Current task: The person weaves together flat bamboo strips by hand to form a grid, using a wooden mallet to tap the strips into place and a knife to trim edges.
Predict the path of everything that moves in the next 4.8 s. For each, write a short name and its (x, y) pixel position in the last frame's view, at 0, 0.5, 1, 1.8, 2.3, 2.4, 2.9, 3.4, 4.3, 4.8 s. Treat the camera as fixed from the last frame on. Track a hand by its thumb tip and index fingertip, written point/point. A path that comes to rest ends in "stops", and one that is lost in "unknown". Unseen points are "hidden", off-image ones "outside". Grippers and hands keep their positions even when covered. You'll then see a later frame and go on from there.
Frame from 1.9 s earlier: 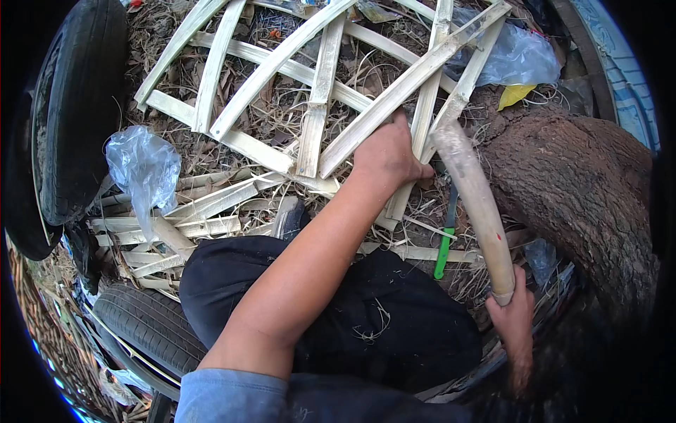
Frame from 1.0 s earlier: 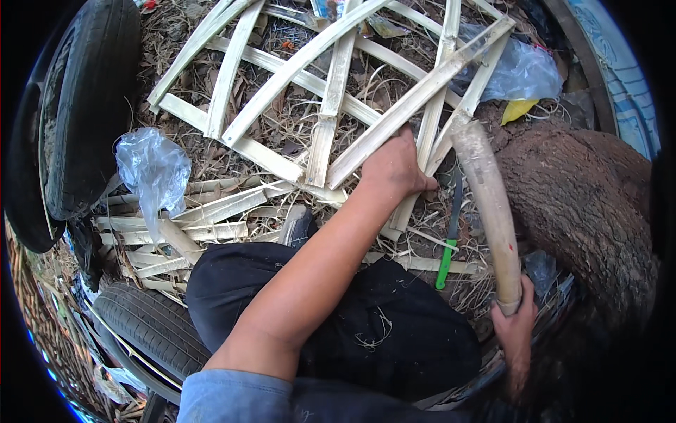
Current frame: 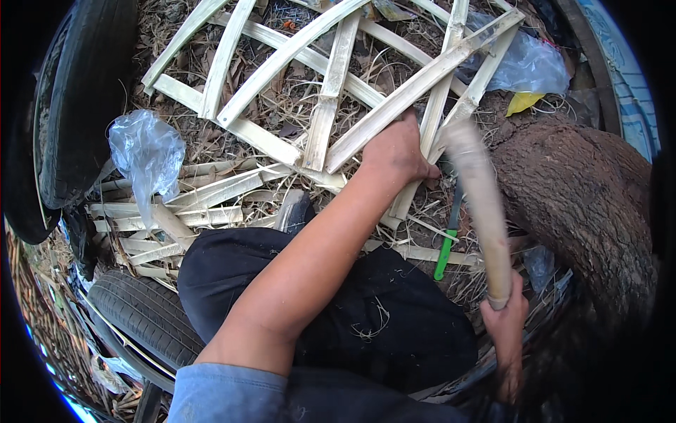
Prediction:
thick bamboo tube mallet: (486, 209) (497, 204) (519, 204) (499, 204) (475, 213) (523, 195) (534, 201) (531, 200) (491, 204) (503, 202)
left hand: (432, 174)/(395, 104) (428, 175)/(395, 105) (430, 181)/(399, 113) (432, 178)/(396, 114) (432, 188)/(396, 117) (435, 174)/(401, 100) (435, 180)/(401, 97) (426, 175)/(393, 100) (432, 185)/(397, 110) (432, 178)/(396, 106)
right hand: (495, 301)/(520, 272) (495, 294)/(513, 267) (491, 293)/(512, 265) (497, 296)/(521, 271) (478, 297)/(495, 272) (494, 295)/(521, 270) (491, 296)/(515, 273) (486, 299)/(508, 273) (489, 293)/(511, 269) (491, 294)/(517, 266)

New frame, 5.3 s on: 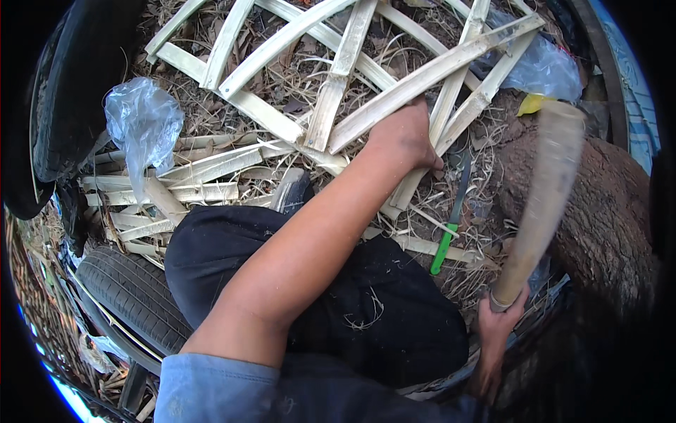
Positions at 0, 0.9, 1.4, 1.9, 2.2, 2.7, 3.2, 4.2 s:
thick bamboo tube mallet: (546, 203) (556, 202) (538, 200) (484, 203) (497, 208) (531, 202) (530, 212) (511, 212)
left hand: (435, 159)/(407, 84) (436, 165)/(405, 82) (435, 171)/(405, 92) (430, 167)/(400, 86) (434, 170)/(405, 93) (435, 170)/(406, 98) (433, 168)/(403, 93) (436, 173)/(410, 90)

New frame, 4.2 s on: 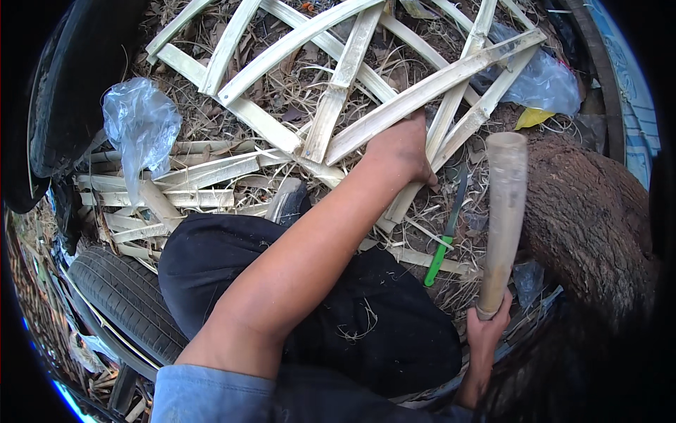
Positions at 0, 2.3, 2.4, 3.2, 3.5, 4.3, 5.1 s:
woven bamboo strip lattice: (349, 63) (111, 329) (123, 311) (232, 242) (215, 190) outside (357, 54)
thick bamboo tube mallet: (505, 224) (443, 251) stops
right hand: (474, 304)/(499, 282) (420, 219)/(392, 193) (421, 224)/(401, 201) (425, 256)/(417, 249) (466, 279)/(467, 260) (469, 259)/(475, 250) (396, 201)/(411, 185)

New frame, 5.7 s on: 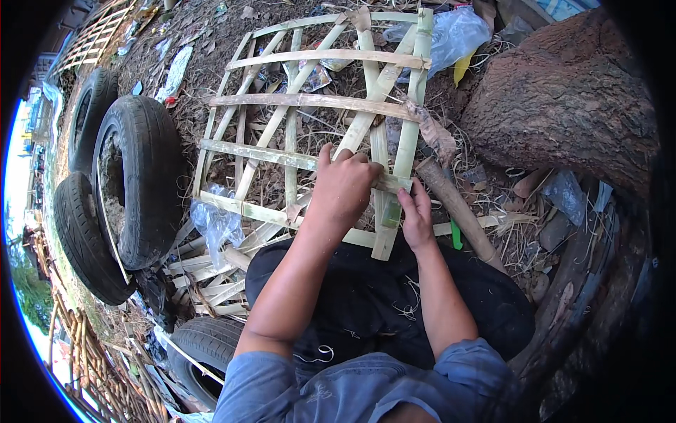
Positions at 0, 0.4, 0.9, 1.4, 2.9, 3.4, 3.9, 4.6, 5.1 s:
woven bamboo strip lattice: (306, 118) (307, 125) (297, 130) (298, 123) (218, 152) (93, 138) outside outside hidden
left hand: (358, 187)/(374, 168) (363, 230)/(358, 202) (400, 265)/(375, 238) (408, 235)/(367, 228) (319, 240)/(288, 245) (383, 244)/(238, 161) (358, 167)/(235, 116) (517, 151)/(439, 42) (493, 132)/outside
right hand: (398, 188)/(391, 180) (402, 184)/(394, 176) (407, 184)/(397, 170) (398, 183)/(390, 170) (416, 119)/(424, 61) (473, 178)/(483, 92) (528, 20)/(507, 12) unknown

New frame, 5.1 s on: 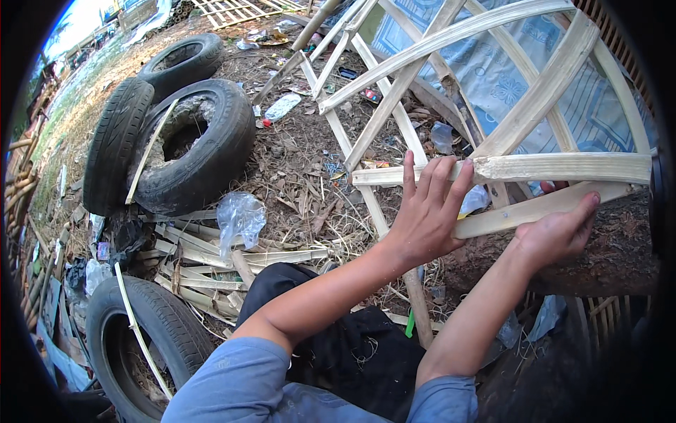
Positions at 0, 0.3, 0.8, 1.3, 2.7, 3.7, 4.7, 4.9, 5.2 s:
woven bamboo strip lattice: (465, 100) (445, 88) (485, 133) (485, 198) (520, 237) (415, 102) (345, 174) (352, 177) (350, 183)
left hand: (462, 233)/(466, 159) (455, 229)/(466, 147) (468, 279)/(480, 185) (299, 157)/(303, 169) (405, 189)/(392, 182) (220, 161)/(222, 159) (272, 163)/(256, 162) (327, 239)/(312, 210) (354, 271)/(353, 247)
right hand: (594, 192)/(583, 181) (596, 189)/(584, 177) (622, 220)/(617, 207) (621, 331)/(620, 316) (594, 372)/(596, 356) (558, 230)/(550, 217) (377, 240)/(371, 243) (374, 238)/(365, 241) (377, 244)/(376, 246)

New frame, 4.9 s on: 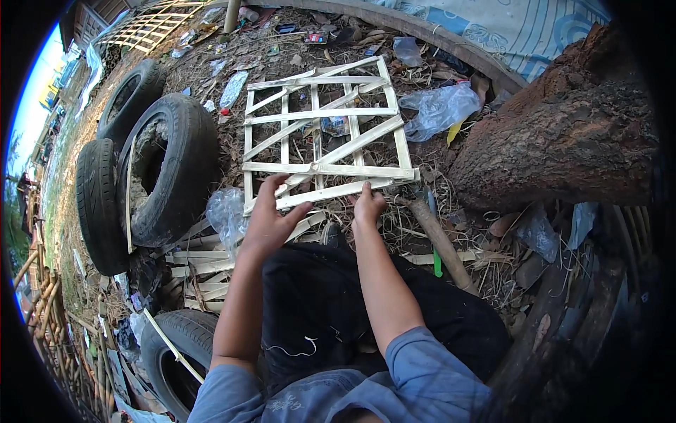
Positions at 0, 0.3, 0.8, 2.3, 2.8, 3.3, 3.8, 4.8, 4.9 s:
woven bamboo strip lattice: (319, 127) (320, 133) (330, 130) (336, 137) (335, 136) (334, 136) (319, 139) (324, 133) (329, 133)
left hand: (306, 205)/(283, 180) (356, 223)/(347, 198) (363, 196)/(362, 176) (376, 198)/(370, 194) (371, 199)/(370, 192) (369, 196)/(368, 192) (364, 201)/(363, 202) (303, 172)/(300, 169) (308, 158)/(307, 160)
right hand: (366, 180)/(359, 186) (374, 184)/(374, 186) (393, 175)/(397, 175) (404, 193)/(425, 183) (404, 193)/(422, 184) (405, 222)/(421, 201) (455, 290)/(472, 267) (443, 290)/(460, 267) (442, 291)/(458, 269)

